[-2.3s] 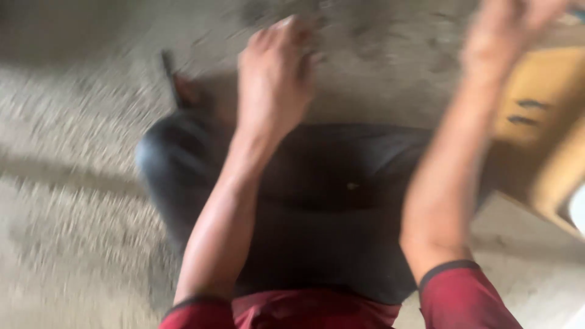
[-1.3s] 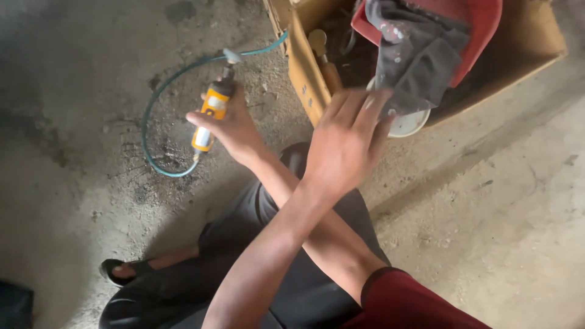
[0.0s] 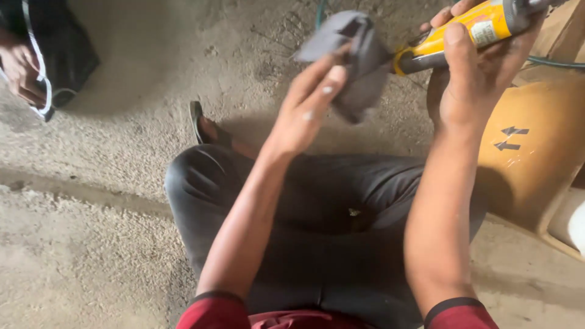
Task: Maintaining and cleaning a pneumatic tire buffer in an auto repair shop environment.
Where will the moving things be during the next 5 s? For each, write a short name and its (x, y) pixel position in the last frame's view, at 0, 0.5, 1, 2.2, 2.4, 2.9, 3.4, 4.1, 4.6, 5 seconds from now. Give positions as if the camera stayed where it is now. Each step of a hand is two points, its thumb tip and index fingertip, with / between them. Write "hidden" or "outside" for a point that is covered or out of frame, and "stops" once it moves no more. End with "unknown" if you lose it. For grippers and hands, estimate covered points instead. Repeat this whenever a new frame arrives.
yellow pneumatic tire buffer: (471, 33) (432, 61) (425, 61) (422, 52) (428, 63) (448, 65) (460, 63) (466, 67) stops
grey cloth rag: (352, 59) (365, 93) (360, 89) (365, 87) (370, 90) (380, 99) (378, 94) (382, 91) (379, 89) (376, 90)
left hand: (340, 78)/(343, 48) (396, 124)/(388, 75) (394, 123)/(387, 78) (394, 103)/(384, 65) (399, 107)/(391, 79) (394, 109)/(387, 78) (405, 131)/(390, 67) (409, 112)/(403, 60) (413, 110)/(400, 55) (412, 110)/(399, 55)
right hand: (448, 32)/outside (408, 61)/(470, 28) (397, 64)/(464, 19) (414, 44)/(472, 34) (436, 40)/(475, 26) (465, 31)/(463, 43) (493, 35)/(473, 50) (504, 39)/(485, 55) (509, 38)/(490, 55) (510, 43)/(491, 54)

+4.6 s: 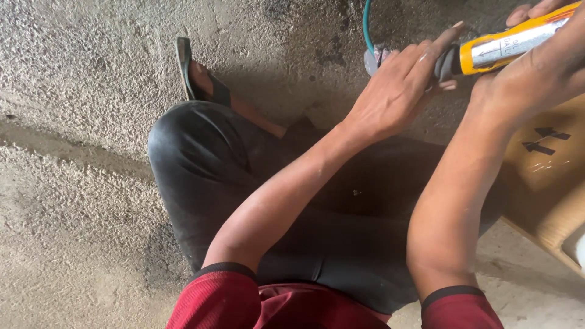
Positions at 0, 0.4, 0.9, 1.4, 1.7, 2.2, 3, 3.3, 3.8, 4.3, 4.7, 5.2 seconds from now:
yellow pneumatic tire buffer: (526, 40) (524, 41) (525, 39) (524, 39) (524, 38) (522, 36) (535, 38) stops
right hand: outside/(555, 26) outside/(554, 24) outside/(554, 25) outside/(554, 22) outside/(555, 22) (580, 9)/(551, 21) outside/(580, 1) outside/(576, 5) outside/(582, 3) outside outside outside/(579, 2)

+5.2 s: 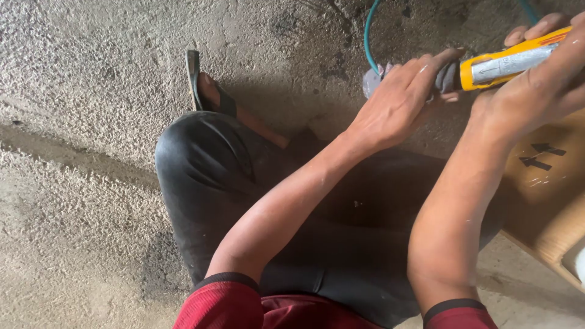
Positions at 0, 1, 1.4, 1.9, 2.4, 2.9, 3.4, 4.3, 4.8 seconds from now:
grey cloth rag: (420, 79) (421, 79) (422, 77) (422, 77) (419, 77) (414, 62) (445, 37) outside outside
left hand: (455, 100)/(458, 45) (455, 100)/(459, 46) (456, 99)/(459, 44) (455, 96)/(457, 42) (454, 96)/(453, 44) (436, 84)/(437, 34) (457, 106)/(471, 38) (469, 61)/outside (458, 27)/outside
right hand: (584, 29)/(565, 29) (579, 38)/(559, 46) (575, 44)/(551, 48) (573, 42)/(549, 42) (569, 43)/(545, 45) (571, 47)/(543, 45) (576, 54)/(539, 55) (487, 30)/(490, 5) (438, 23)/(468, 4)

